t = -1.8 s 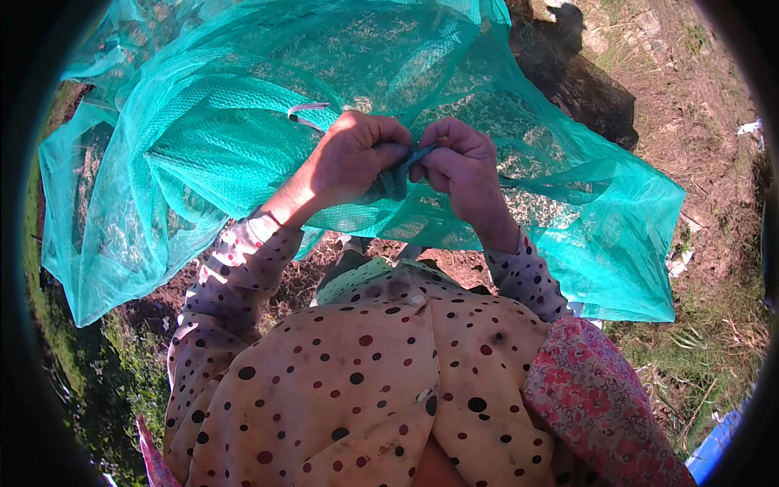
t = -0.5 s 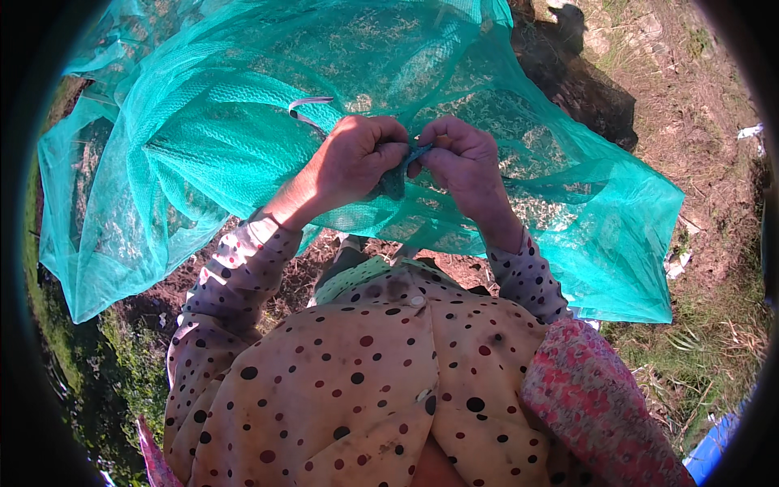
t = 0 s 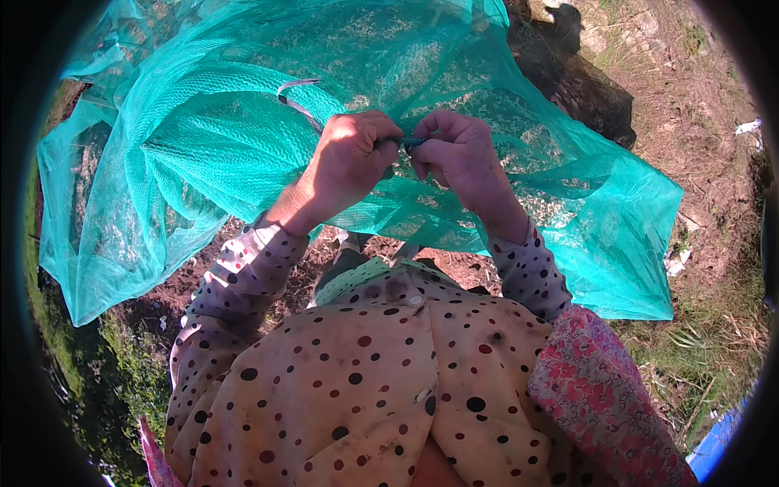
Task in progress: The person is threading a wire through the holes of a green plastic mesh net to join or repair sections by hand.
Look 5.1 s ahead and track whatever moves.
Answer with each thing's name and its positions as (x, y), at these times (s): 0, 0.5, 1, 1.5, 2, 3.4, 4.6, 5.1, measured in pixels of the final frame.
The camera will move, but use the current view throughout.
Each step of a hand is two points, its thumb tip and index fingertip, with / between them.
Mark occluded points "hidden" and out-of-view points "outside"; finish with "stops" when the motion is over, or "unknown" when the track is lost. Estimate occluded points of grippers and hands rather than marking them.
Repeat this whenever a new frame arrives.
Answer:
green plastic mesh net: (394, 170) (378, 174) (376, 175) (380, 174) (382, 172) (374, 174) (370, 171) (369, 170)
thin dark flat wire: (281, 93) (285, 99) (291, 100) (292, 99) (295, 97) (298, 110) stops
left hand: (394, 146)/(401, 138) (391, 146)/(401, 144) (391, 143)/(399, 137) (389, 145)/(396, 135) (389, 143)/(397, 139) (394, 136)/(403, 132) (386, 132)/(390, 133) (382, 135)/(389, 135)
right hand: (423, 150)/(417, 144) (415, 152)/(410, 157) (409, 143)/(410, 147) (410, 143)/(411, 141) (407, 135)/(409, 132) (413, 143)/(409, 142) (403, 142)/(407, 137) (400, 145)/(403, 140)

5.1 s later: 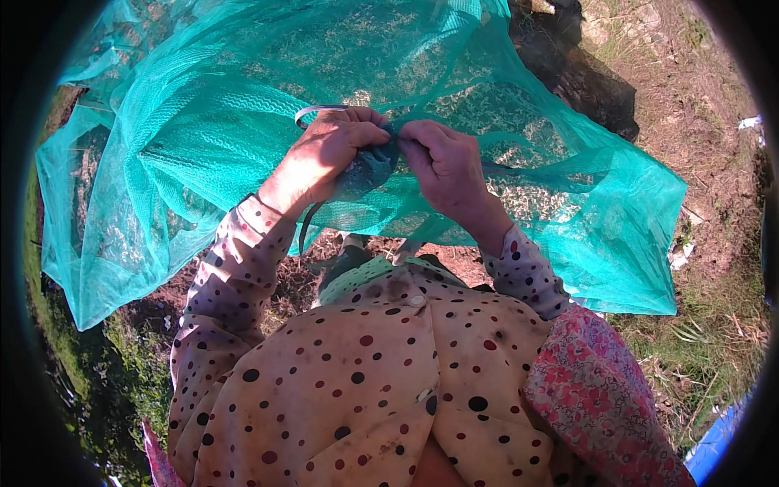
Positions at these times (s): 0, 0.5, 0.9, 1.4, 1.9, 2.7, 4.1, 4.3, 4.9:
green plastic mesh net: (371, 170) (372, 171) (372, 172) (375, 172) (375, 172) (382, 176) (386, 181) stops
left hand: (384, 134)/(392, 135) (385, 131)/(392, 136) (386, 133)/(393, 133) (388, 132)/(397, 133) (383, 126)/(391, 127) (393, 151)/(399, 145) (389, 143)/(399, 145) (391, 146)/(401, 149) (398, 153)/(404, 152)
right hand: (402, 144)/(406, 139) (402, 146)/(408, 144) (399, 152)/(407, 150) (402, 146)/(399, 141) (401, 148)/(399, 133) (416, 150)/(414, 142) (416, 153)/(406, 146) (415, 158)/(410, 153) (418, 161)/(418, 150)

